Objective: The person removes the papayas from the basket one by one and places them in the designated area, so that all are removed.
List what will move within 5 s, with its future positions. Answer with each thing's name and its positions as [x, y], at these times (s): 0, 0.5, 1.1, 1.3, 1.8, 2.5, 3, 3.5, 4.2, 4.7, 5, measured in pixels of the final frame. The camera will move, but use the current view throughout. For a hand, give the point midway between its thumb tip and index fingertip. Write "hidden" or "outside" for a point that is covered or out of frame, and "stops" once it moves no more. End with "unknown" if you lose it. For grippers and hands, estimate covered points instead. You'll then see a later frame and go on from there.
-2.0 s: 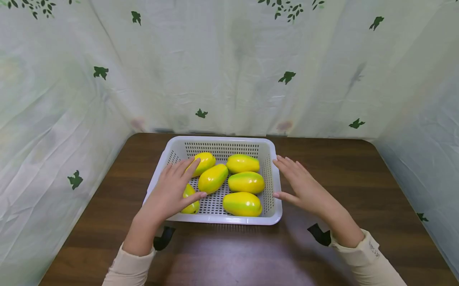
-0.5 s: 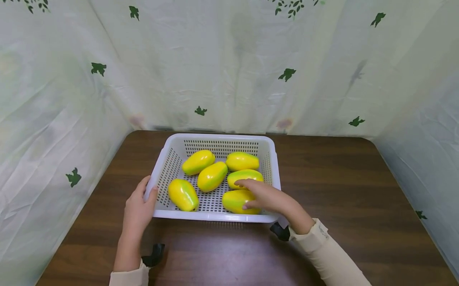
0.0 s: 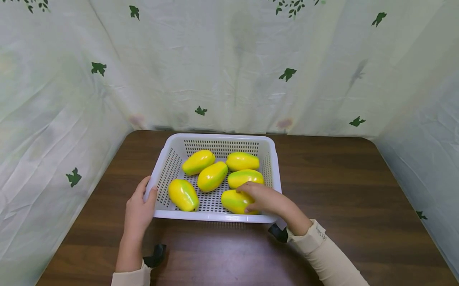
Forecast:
yellow-green papaya: [240, 202] [237, 199] [243, 184] [250, 177] [278, 161] [294, 163] [296, 168] [292, 168] stops
right hand: [234, 202] [232, 199] [243, 187] [251, 180] [278, 165] [291, 165] [292, 167] [292, 163] [269, 160] [244, 163] [236, 165]

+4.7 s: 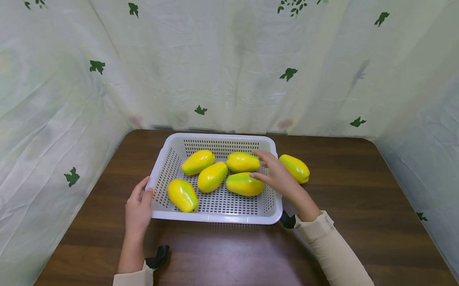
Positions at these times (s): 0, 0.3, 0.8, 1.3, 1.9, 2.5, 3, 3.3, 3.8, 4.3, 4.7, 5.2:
yellow-green papaya: [245, 184] [245, 184] [243, 183] [242, 183] [238, 179] [237, 172] [240, 164] [249, 158] [272, 151] [300, 149] [314, 154] [313, 163]
right hand: [245, 163] [237, 166] [233, 175] [234, 182] [233, 179] [234, 173] [238, 166] [247, 162] [270, 155] [297, 152] [311, 155] [309, 162]

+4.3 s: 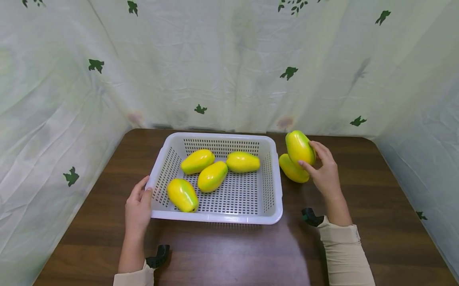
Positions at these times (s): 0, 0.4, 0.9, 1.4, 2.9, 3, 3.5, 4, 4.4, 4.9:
yellow-green papaya: [301, 149] [315, 154] [314, 163] [311, 167] stops
right hand: [297, 152] [311, 154] [310, 161] [307, 165] [302, 146] [301, 144] [274, 134] [244, 134] [236, 138] [230, 147]

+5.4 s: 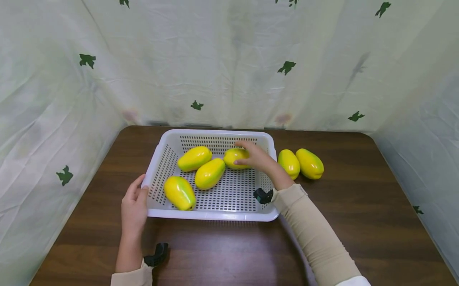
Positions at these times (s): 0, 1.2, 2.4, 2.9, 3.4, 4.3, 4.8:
yellow-green papaya: [238, 159] [237, 162] [235, 147] [240, 140] [257, 133] [297, 136] [318, 143]
right hand: [227, 153] [231, 158] [232, 146] [239, 140] [255, 134] [296, 136] [316, 141]

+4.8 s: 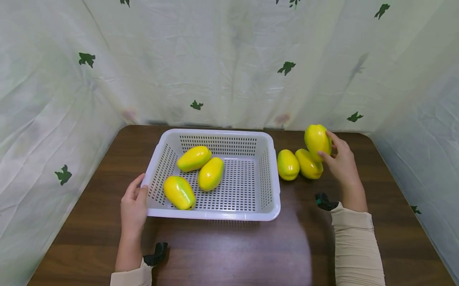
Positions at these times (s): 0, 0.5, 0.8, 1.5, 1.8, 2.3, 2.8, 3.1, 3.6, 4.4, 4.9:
yellow-green papaya: [318, 143] [330, 150] [329, 156] [329, 162] stops
right hand: [316, 141] [328, 148] [328, 153] [326, 159] [328, 158] [327, 152] [321, 141] [312, 135] [285, 128] [236, 130] [214, 145]

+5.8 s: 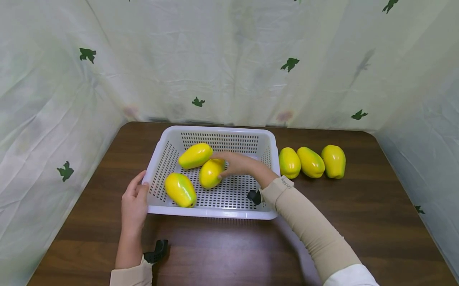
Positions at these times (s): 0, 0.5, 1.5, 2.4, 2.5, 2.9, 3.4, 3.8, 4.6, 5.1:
yellow-green papaya: [212, 172] [210, 172] [211, 166] [233, 139] [236, 136] [254, 133] [273, 141] [290, 152] [298, 183] [297, 198]
right hand: [207, 167] [209, 169] [209, 164] [233, 141] [236, 139] [254, 137] [273, 146] [290, 158] [298, 189] [294, 201]

